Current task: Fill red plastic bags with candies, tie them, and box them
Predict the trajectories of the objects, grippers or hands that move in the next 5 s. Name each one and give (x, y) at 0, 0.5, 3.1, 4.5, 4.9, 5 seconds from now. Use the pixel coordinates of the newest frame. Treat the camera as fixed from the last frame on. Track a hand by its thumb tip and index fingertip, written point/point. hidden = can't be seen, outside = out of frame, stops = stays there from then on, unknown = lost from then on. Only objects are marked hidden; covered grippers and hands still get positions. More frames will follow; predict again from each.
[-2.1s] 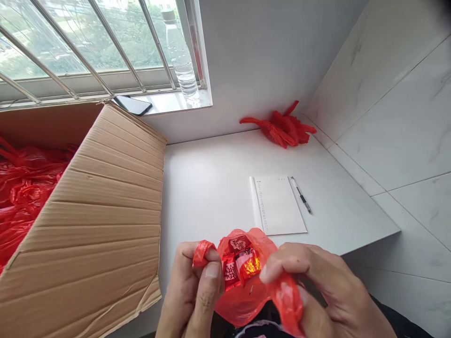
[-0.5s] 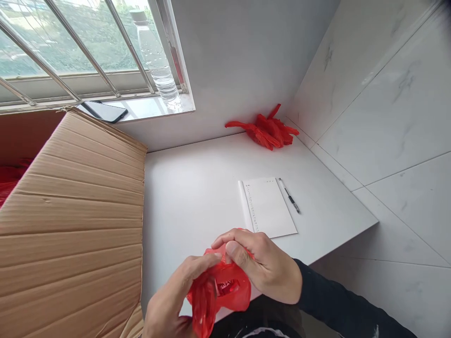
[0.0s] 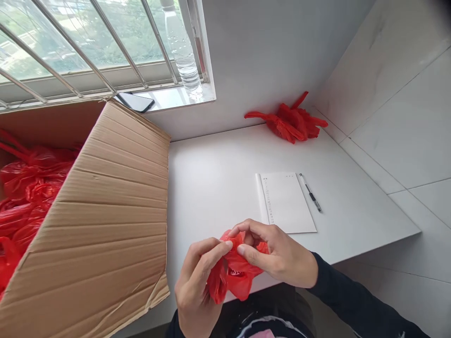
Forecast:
left hand: (222, 259)/(233, 248) (232, 270)/(240, 252) unknown

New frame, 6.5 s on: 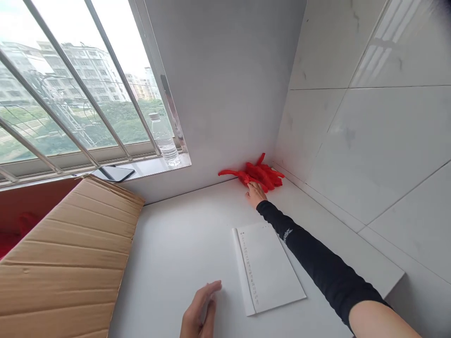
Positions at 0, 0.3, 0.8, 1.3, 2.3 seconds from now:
red plastic bag of candies: (252, 179) (225, 222) outside outside outside
right hand: (241, 190)/(243, 184) (238, 238)/(229, 223) outside outside outside

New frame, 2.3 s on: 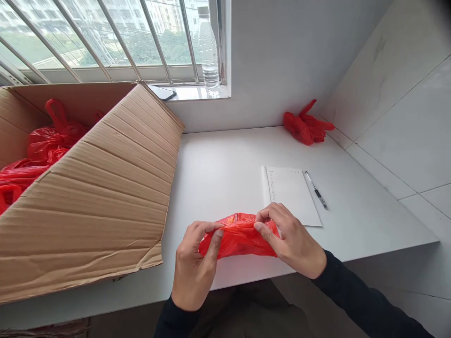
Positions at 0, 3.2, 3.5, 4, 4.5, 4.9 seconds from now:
red plastic bag of candies: (238, 237) (219, 271) (230, 267) (229, 261) (233, 264) (235, 261)
left hand: (219, 231)/(224, 229) (196, 247)/(206, 242) (206, 248)/(216, 236) (199, 252)/(208, 234) unknown
right hand: (258, 224)/(258, 228) (242, 267)/(234, 268) (252, 242)/(243, 237) (247, 238)/(243, 244) (251, 256)/(246, 258) (260, 239)/(255, 244)

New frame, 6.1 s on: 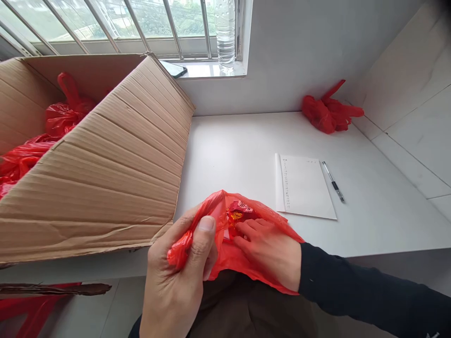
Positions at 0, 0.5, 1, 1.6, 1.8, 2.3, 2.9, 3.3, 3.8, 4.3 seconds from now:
red plastic bag of candies: (234, 239) (240, 241) (235, 238) (236, 237) (236, 236) (238, 238) (248, 237) (239, 227) (253, 228) (262, 232)
left hand: (212, 221)/(221, 206) (215, 229)/(225, 233) unknown
right hand: (250, 246)/(247, 245) (266, 237)/(262, 238) (246, 233)/(241, 217) (245, 227)/(238, 223) (243, 225)/(236, 221) (244, 239)/(244, 239) (272, 228)/(261, 219) (283, 241)/(272, 224) (288, 235)/(280, 238) (286, 235)/(276, 240)

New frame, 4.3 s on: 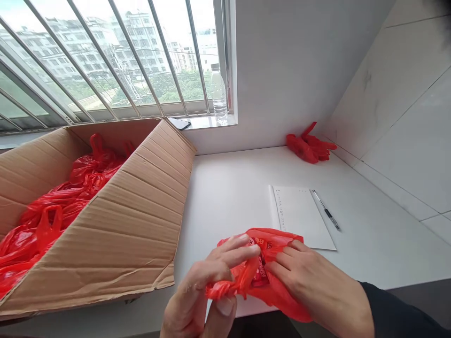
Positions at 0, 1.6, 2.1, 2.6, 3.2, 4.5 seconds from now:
red plastic bag of candies: (259, 268) (258, 292) (255, 284) (241, 274) (243, 276) (241, 270)
left hand: (226, 285)/(240, 285) (259, 256)/(265, 276) (251, 252)/(264, 269) (251, 261)/(249, 276) (231, 264)/(248, 244) (205, 286)/(209, 296)
right hand: (288, 271)/(278, 277) (273, 254)/(265, 264) (273, 247)/(267, 257) (253, 304)/(249, 296) (260, 270)/(239, 257) (275, 239)/(280, 247)

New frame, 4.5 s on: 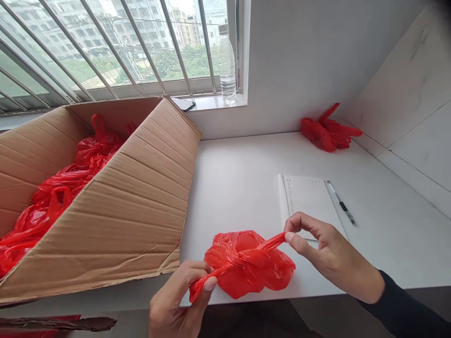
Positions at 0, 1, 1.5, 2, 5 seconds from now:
left hand: (209, 277)/(213, 287) (225, 271)/(227, 245) unknown
right hand: (286, 233)/(290, 241) (278, 232)/(270, 224) (281, 236)/(271, 227) (286, 235)/(274, 238) unknown

